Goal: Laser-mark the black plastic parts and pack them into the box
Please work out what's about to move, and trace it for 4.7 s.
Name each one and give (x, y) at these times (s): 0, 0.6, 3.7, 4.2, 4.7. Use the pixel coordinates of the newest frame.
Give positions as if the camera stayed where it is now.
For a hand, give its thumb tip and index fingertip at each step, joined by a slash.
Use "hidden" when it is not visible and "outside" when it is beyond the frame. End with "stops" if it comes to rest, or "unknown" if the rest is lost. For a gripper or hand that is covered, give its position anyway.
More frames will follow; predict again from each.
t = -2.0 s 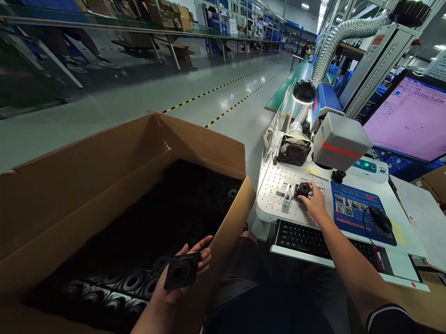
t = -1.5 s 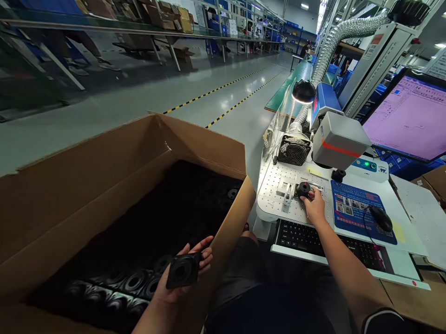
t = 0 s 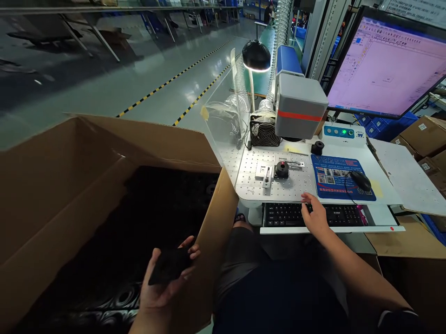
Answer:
black plastic flanged part: (282, 170) (281, 169) (382, 258) hidden hidden
black plastic flanged part: (169, 265) (175, 256) hidden hidden (317, 246)
left hand: (164, 250)/(189, 237) (165, 260)/(186, 242) unknown
right hand: (305, 205)/(303, 194) (274, 173)/(285, 162) (378, 261)/(381, 260) (392, 255)/(392, 262) (355, 252)/(356, 237)

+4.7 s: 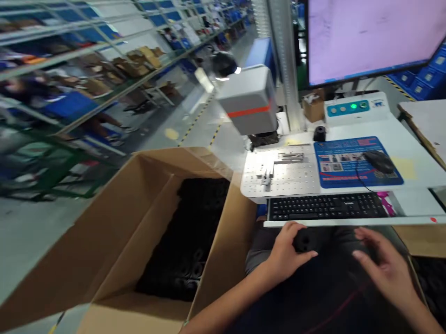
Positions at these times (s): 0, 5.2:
black plastic flanged part: (307, 240) (416, 257)
right hand: (353, 248)/(358, 230) (419, 269)/(421, 256)

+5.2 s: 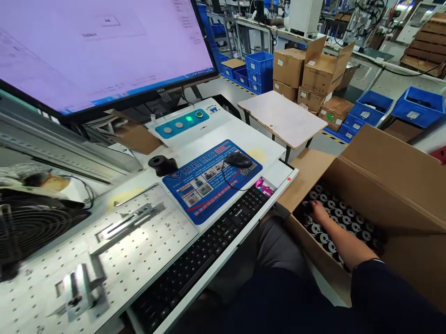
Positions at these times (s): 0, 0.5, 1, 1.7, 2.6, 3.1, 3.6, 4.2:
black plastic flanged part: hidden hidden outside outside (95, 269) (107, 260) (92, 271) (92, 271)

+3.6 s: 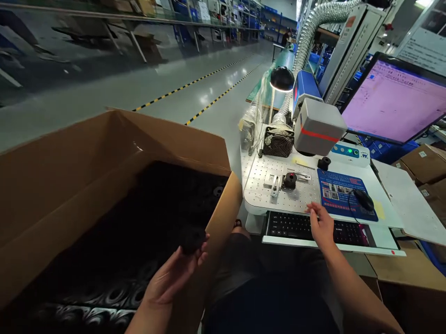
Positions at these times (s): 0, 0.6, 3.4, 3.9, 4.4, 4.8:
black plastic flanged part: (290, 181) (290, 181) (352, 277) hidden hidden hidden
black plastic flanged part: (192, 239) (192, 240) hidden (320, 247) (310, 254) (311, 224)
right hand: (311, 210)/(309, 203) (306, 236)/(302, 227) (357, 285)/(359, 274) (404, 290)/(407, 291) (301, 264)/(304, 241) (307, 228)/(314, 216)

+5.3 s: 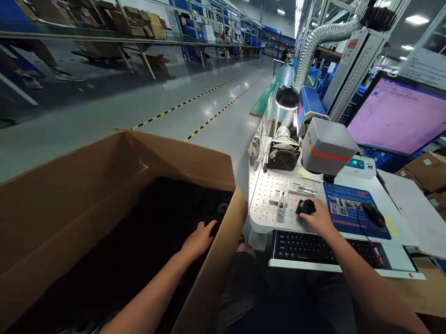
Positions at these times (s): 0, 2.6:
black plastic flanged part: (306, 208) (297, 196)
left hand: (211, 235)/(216, 222) (196, 270)/(183, 269)
right hand: (303, 212)/(306, 200) (316, 250)/(312, 235)

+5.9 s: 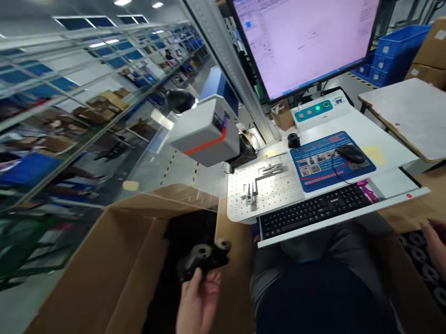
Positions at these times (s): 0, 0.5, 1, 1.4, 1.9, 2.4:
black plastic flanged part: (220, 252) (263, 253) (262, 191) (258, 182) (259, 182) (256, 184)
black plastic flanged part: (198, 259) (238, 256) (190, 277) (194, 277) stops
left hand: (204, 266)/(203, 269) (233, 271)/(234, 274) (186, 285)/(197, 273) (189, 285)/(196, 276) (192, 283)/(196, 274) (194, 282)/(198, 274)

